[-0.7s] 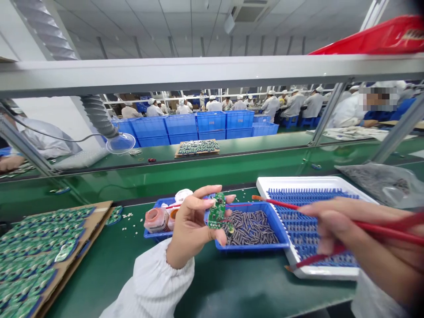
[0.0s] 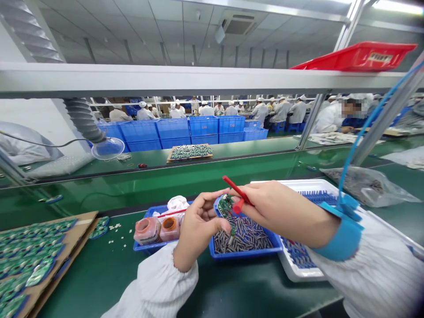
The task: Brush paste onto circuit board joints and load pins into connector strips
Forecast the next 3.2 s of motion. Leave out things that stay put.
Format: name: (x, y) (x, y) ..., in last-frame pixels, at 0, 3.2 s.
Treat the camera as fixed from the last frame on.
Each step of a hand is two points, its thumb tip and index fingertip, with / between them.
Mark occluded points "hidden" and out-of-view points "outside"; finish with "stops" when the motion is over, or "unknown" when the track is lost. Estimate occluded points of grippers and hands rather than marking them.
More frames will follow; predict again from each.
thin red paste brush: (236, 189) (272, 178)
wide red paste brush: (238, 206) (282, 183)
small green circuit board: (226, 208) (224, 158)
left hand: (236, 229)/(224, 194) (171, 154)/(173, 154)
right hand: (242, 202)/(240, 205) (263, 177)/(255, 171)

